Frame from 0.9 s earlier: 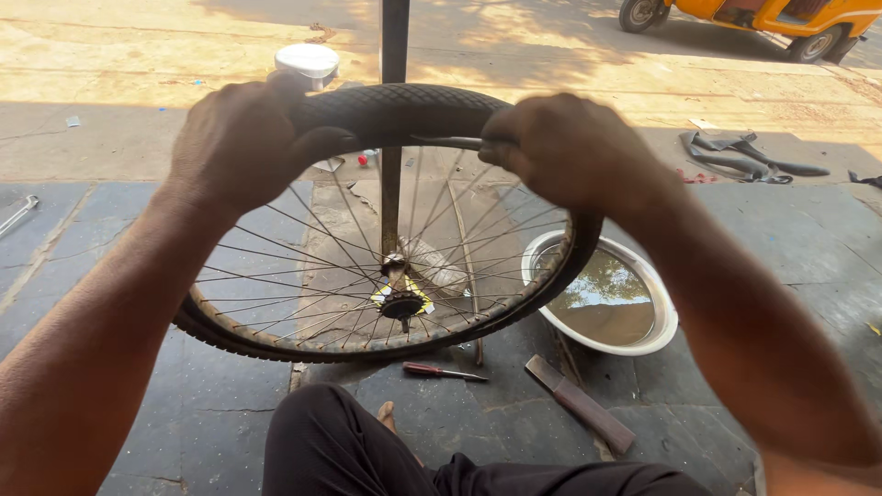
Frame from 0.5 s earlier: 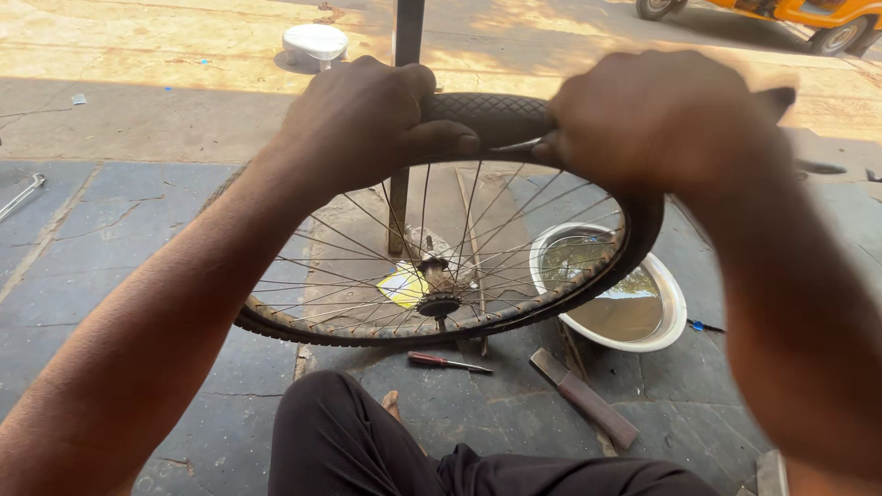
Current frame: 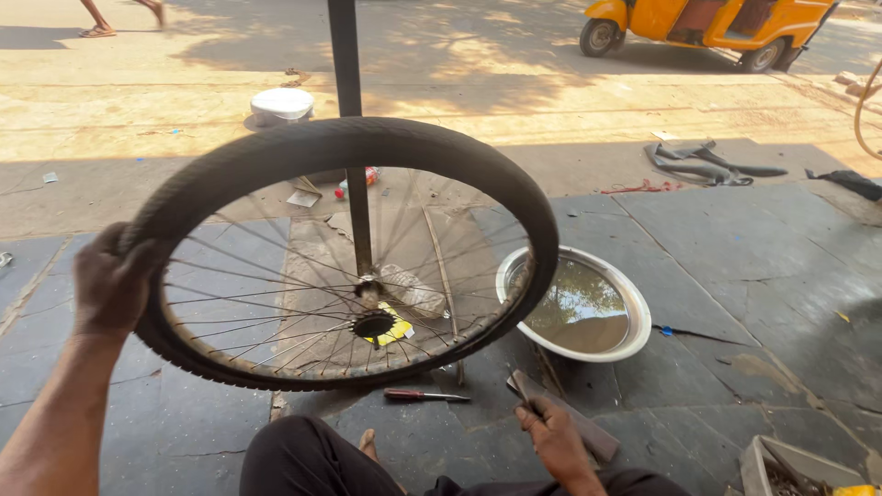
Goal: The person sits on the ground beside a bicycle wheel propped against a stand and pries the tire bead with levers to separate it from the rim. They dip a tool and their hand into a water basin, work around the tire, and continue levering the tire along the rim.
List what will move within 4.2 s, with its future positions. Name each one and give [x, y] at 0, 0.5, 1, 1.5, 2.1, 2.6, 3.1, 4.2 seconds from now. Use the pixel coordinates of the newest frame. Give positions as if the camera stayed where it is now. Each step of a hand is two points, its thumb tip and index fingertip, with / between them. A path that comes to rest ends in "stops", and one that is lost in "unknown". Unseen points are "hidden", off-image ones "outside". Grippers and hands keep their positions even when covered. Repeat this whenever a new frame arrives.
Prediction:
bicycle wheel with black tire: [347, 259] [355, 266] [396, 267] [398, 277] [390, 267] [390, 261] [377, 259] [350, 259]
metal tire lever: [528, 398] [515, 265] [563, 228] [490, 302] [522, 194] [472, 179] [395, 207] [382, 214]
left hand: [176, 228]/[165, 228] [406, 202]/[342, 168] [423, 227]/[377, 190] [418, 179]/[392, 122] [357, 200]/[309, 180] [369, 181]/[339, 171] [351, 172]/[312, 148] [299, 173]/[253, 154]
right hand: [518, 406]/[520, 411] [526, 280]/[531, 276] [569, 240]/[587, 237] [480, 302]/[482, 296] [557, 219]/[553, 200] [503, 178]/[519, 183] [403, 240]/[408, 228] [385, 239]/[380, 240]

